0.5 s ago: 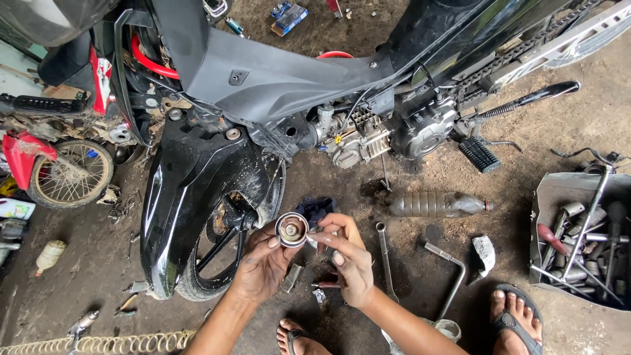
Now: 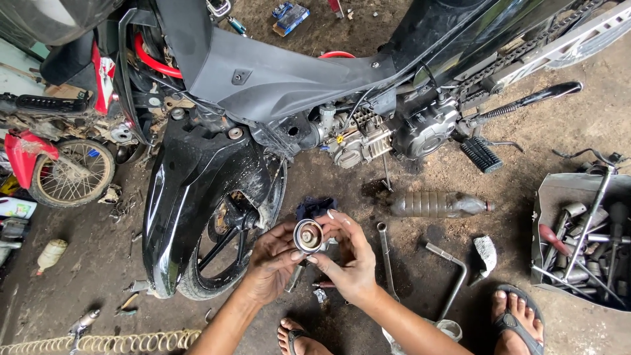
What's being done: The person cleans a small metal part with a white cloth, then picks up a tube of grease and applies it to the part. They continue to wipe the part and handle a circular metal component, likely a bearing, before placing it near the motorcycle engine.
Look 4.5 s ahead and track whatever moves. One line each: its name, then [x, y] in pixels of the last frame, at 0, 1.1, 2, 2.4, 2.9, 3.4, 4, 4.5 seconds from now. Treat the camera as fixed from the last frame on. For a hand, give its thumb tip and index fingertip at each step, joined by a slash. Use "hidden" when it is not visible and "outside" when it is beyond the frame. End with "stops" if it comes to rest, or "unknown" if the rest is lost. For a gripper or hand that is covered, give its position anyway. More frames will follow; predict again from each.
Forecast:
round silver metal cap: [309, 236] [299, 233] [291, 222] [295, 226] [295, 226] [294, 225] [299, 231] [312, 240]
left hand: [302, 257]/[301, 227] [285, 240]/[296, 220] [292, 243]/[280, 216] [289, 244]/[282, 217] [296, 247]/[284, 215] [302, 247]/[277, 226] [296, 252]/[285, 221] [299, 251]/[304, 224]
right hand: [313, 257]/[335, 215] [331, 257]/[319, 229] [320, 265]/[308, 230] [328, 256]/[316, 225] [326, 258]/[313, 226] [321, 265]/[309, 230] [336, 252]/[311, 227] [343, 243]/[314, 228]

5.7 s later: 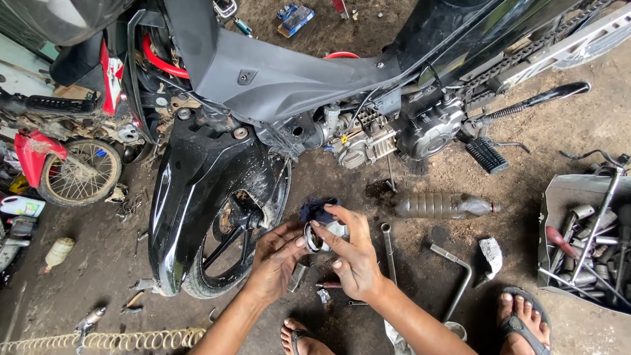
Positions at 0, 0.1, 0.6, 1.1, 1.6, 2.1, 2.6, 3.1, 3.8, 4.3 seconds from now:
round silver metal cap: [314, 237] [309, 234] [309, 234] [305, 233] [300, 232] [284, 244] [279, 226] [285, 227] [328, 200] [336, 166]
left hand: [305, 241]/[307, 223] [300, 239]/[304, 223] [301, 239]/[303, 221] [295, 238]/[298, 225] [290, 236]/[294, 221] [266, 252]/[281, 226] [262, 231]/[274, 207] [274, 237]/[283, 212] [328, 199]/[328, 191] [331, 175]/[337, 167]
right hand: [338, 264]/[315, 225] [336, 266]/[311, 241] [330, 276]/[333, 221] [359, 266]/[346, 214] [357, 278]/[338, 233] [352, 222]/[348, 217] [395, 313]/[398, 315] [400, 322]/[394, 326] [383, 308]/[383, 292] [379, 283]/[373, 267]

